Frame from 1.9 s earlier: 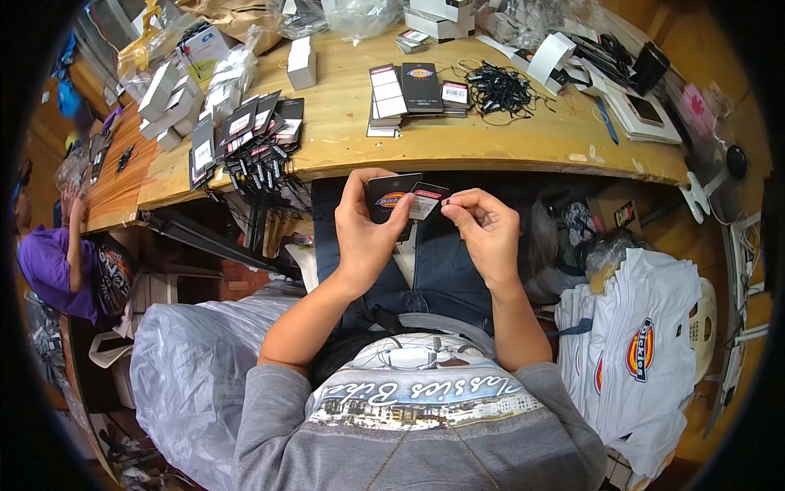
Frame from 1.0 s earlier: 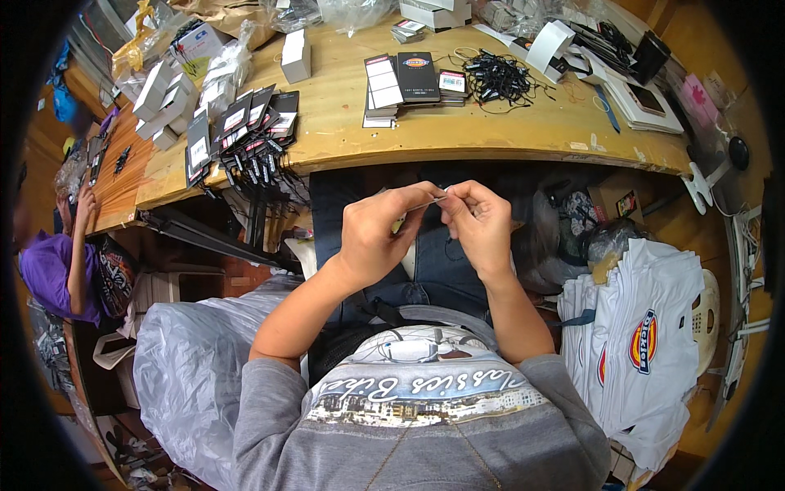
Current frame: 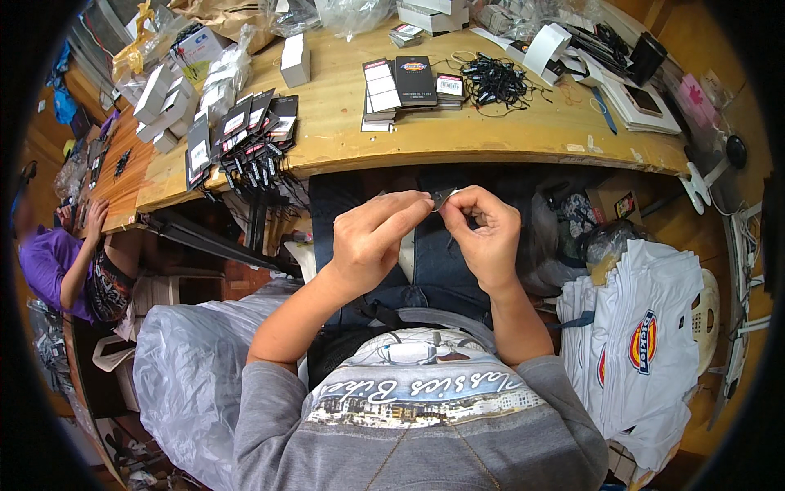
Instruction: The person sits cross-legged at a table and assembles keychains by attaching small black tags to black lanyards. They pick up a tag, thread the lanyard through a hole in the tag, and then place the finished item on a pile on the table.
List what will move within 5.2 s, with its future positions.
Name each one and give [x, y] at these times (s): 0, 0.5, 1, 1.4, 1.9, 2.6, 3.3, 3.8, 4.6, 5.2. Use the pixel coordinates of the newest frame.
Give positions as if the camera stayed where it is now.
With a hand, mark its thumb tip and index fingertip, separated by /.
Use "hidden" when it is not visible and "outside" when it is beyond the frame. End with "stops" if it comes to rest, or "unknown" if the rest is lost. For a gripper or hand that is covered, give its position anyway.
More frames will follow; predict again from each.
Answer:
black hang tag set: [439, 198] [431, 203] [439, 203] [435, 214] [402, 244] [375, 220] [422, 241] [414, 244] [439, 223] [455, 217]
black cord with seal: [444, 238] [444, 236] hidden hidden hidden [410, 218] [440, 208] [452, 213] [466, 183] [482, 163]
left hand: [399, 214]/[425, 198] [408, 203]/[414, 194] [414, 214]/[421, 205] [411, 221]/[421, 214] [415, 229]/[415, 221] [358, 206]/[352, 206] [424, 215]/[429, 199] [430, 216]/[429, 201] [456, 186]/[457, 182] [477, 188]/[476, 179]
right hand: [443, 208]/[450, 207] [439, 212]/[447, 207] [441, 215]/[450, 213] [435, 225]/[444, 222] [423, 233]/[431, 229] [456, 223]/[446, 217] [460, 217]/[453, 204] [459, 219]/[461, 204] [476, 182]/[476, 173] [494, 153]/[495, 149]

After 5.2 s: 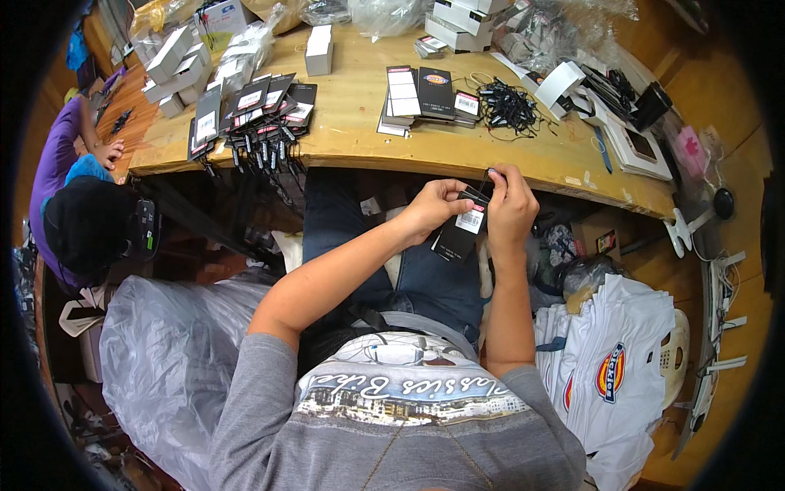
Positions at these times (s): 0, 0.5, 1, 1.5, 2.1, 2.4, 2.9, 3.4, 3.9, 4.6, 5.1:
black hang tag set: [460, 228] [454, 232] [340, 99] stops
black cord with seal: [486, 182] [480, 186] [335, 153] [321, 151] stops
black Dickies tag: [437, 92] [437, 92] [437, 92] [432, 95] [431, 73] [418, 90] [415, 119] [434, 160] [438, 171] [444, 178] [447, 181]
long white-panelled tag: [404, 91] [404, 91] [404, 91] [401, 94] [403, 72] [410, 135] [401, 164] [420, 201] [423, 212] stops
small barcode tag: [466, 103] [466, 103] [466, 103] [466, 103] [466, 103] [466, 103] [467, 100] [439, 139] [443, 152] [449, 162] [454, 166]
black cord with seal: hidden hidden hidden hidden hidden hidden hidden hidden [505, 92] [548, 58] [546, 52]
left hand: [476, 205]/[476, 196] [471, 213]/[474, 206] [330, 103]/[339, 106] [396, 99]/[388, 65] [400, 45]/[390, 37] [413, 60]/[408, 59] [415, 91]/[411, 86] [436, 132]/[435, 131] [441, 142]/[443, 141] [449, 149]/[448, 148] [450, 155]/[452, 153]
right hand: [498, 174]/[500, 170] [492, 178]/[495, 172] [362, 212]/[364, 196] [434, 102]/[440, 71] [439, 44]/[439, 34] [465, 89]/[473, 76] [476, 86]/[479, 83] [507, 124]/[501, 115] [507, 83]/[509, 82] [557, 49]/[547, 27] [549, 41]/[552, 34]

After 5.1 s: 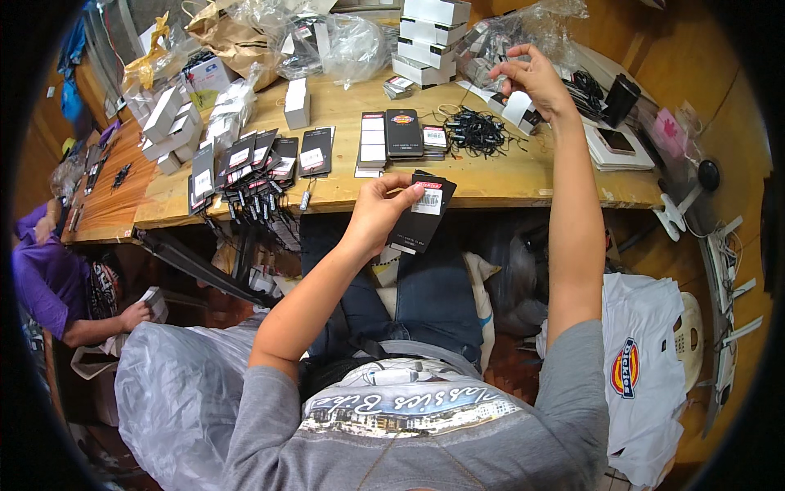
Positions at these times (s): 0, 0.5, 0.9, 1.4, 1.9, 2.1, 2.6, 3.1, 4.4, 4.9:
black Dickies tag: [422, 212] [455, 229] [422, 269] [407, 236] [409, 225] [411, 221] [421, 225] [417, 222] [437, 236] [394, 277]
long white-panelled tag: [404, 248] [402, 256] [400, 263] [398, 272] hidden hidden hidden hidden hidden hidden
small barcode tag: [428, 198] [461, 221] [430, 265] [416, 224] [428, 227] [427, 225] [426, 228] [424, 231] hidden hidden
black cord with seal: [502, 74] [462, 158] [469, 218] [458, 217] hidden hidden hidden [424, 278] [423, 284] [424, 274]
left hand: [422, 188]/[424, 186] [454, 210]/[456, 210] [430, 254]/[431, 253] [410, 213]/[400, 207] [421, 223]/[395, 213] [421, 223]/[399, 213] [415, 233]/[413, 213] [410, 230]/[406, 212] [419, 243]/[428, 236] [419, 236]/[418, 235]
right hand: [502, 63]/[505, 54] [461, 157]/[453, 144] [546, 153]/[541, 141] [459, 222]/[465, 220] [441, 231]/[452, 229] [439, 230]/[449, 227] [440, 226]/[448, 224] [440, 229]/[449, 225] [436, 245]/[448, 242] [424, 249]/[437, 243]

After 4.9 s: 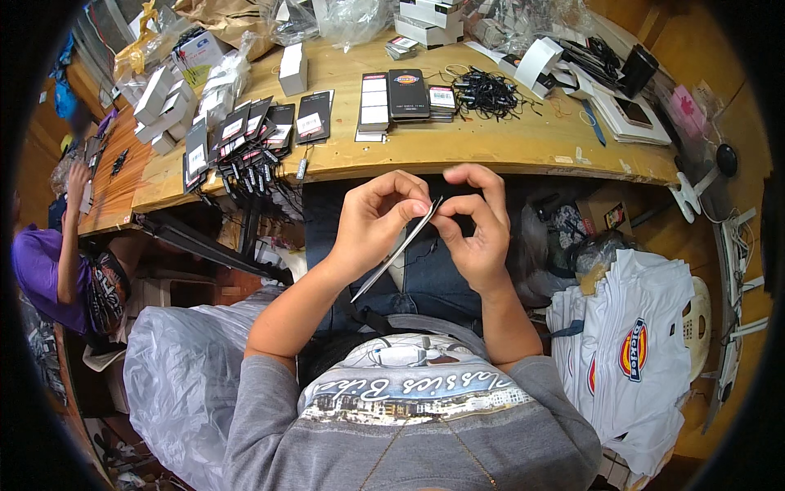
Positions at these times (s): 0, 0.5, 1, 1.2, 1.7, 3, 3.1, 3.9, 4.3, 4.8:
black Dickies tag: [400, 249] [386, 213] [403, 235] [415, 232] [415, 249] [327, 123] [329, 105] [309, 112] stops
black cord with seal: [433, 245] [448, 230] [462, 216] [458, 216] [449, 216] [410, 147] [388, 139] [332, 146] stops
black Dickies tag: [408, 93] [408, 93] [408, 93] [408, 93] [408, 93] [408, 93] [408, 93] [408, 94] [404, 66] [376, 90]
long white-panelled tag: [374, 98] [374, 98] [374, 98] [374, 98] [374, 98] [374, 98] [374, 98] [376, 101] [374, 75] [387, 145]
left hand: [426, 206]/[425, 203] [374, 173]/[371, 174] [403, 199]/[405, 191] [422, 209]/[426, 201] [434, 217]/[420, 201] [349, 145]/[357, 131] [332, 123]/[340, 109] [374, 106]/[363, 70] [366, 56]/[358, 39] [359, 71]/[360, 68]
right hand: [431, 219]/[446, 213] [433, 237]/[441, 229] [458, 221]/[448, 209] [460, 219]/[457, 205] [463, 209]/[459, 208] [434, 183]/[430, 167] [418, 180]/[413, 163] [410, 100]/[408, 64] [403, 43]/[398, 28] [447, 99]/[448, 83]

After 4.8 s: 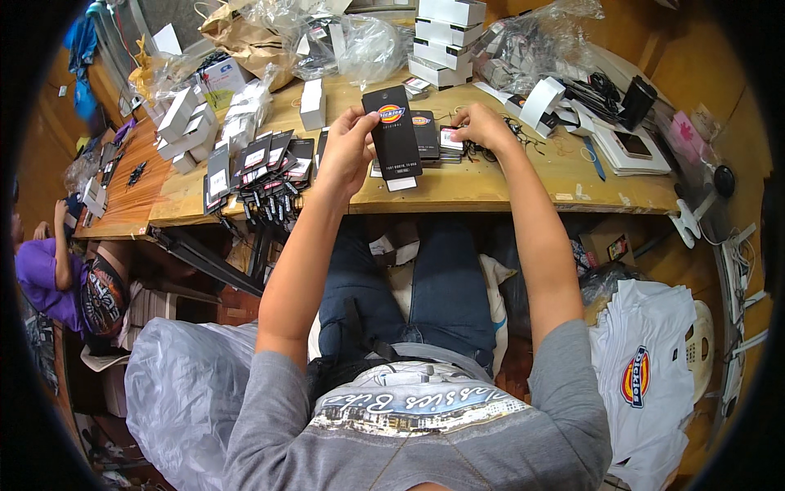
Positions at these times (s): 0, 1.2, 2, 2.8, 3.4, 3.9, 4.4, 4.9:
black Dickies tag: [392, 133] [424, 196] [473, 188] [410, 242] [412, 238] [399, 231] [422, 234] [407, 251]
long white-panelled tag: [400, 183] [420, 243] [454, 231] [415, 278] hidden hidden hidden hidden
small barcode tag: [451, 137] [427, 179] [481, 175] [419, 230] [428, 237] [425, 238] [418, 244] hidden
black cord with seal: hidden [500, 106] [483, 112] [467, 228] [440, 268] [431, 272] [428, 276] hidden
left hand: [377, 113]/[378, 109] [421, 175]/[420, 165] [473, 171]/[479, 160] [416, 228]/[411, 207] [415, 243]/[416, 225] [399, 240]/[402, 219] [393, 251]/[415, 222] [394, 235]/[396, 215]
right hand: [456, 140]/[458, 124] [497, 83]/[500, 83] [492, 112]/[479, 91] [469, 229]/[472, 226] [440, 242]/[442, 241] [436, 238]/[443, 237] [433, 242]/[440, 238] [425, 250]/[437, 246]

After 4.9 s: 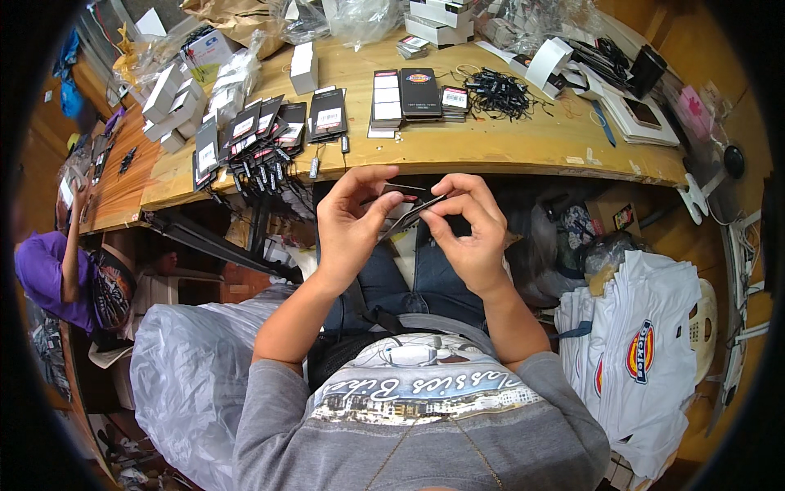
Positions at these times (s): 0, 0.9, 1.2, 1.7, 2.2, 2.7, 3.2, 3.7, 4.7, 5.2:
black Dickies tag: [410, 216] [415, 216] [412, 224] [407, 237] [411, 252] [420, 244] [419, 254] [410, 256] [434, 255] [422, 264]
black cord with seal: hidden hidden hidden hidden [424, 215] [438, 215] [449, 210] [447, 215] [448, 227] [443, 226]
left hand: [395, 199]/[396, 177] [408, 212]/[412, 209] [415, 208]/[416, 208] [410, 203]/[414, 210] [347, 154]/[350, 149] [396, 200]/[397, 186] [429, 216]/[424, 195] [438, 219]/[430, 200] [422, 235]/[425, 230] [426, 230]/[425, 228]
right hand: [429, 214]/[442, 210] [429, 220]/[441, 213] [421, 227]/[433, 214] [427, 239]/[424, 230] [419, 231]/[423, 215] [448, 214]/[445, 207] [461, 207]/[454, 197] [457, 213]/[454, 204] [455, 220]/[448, 214] [450, 219]/[445, 215]

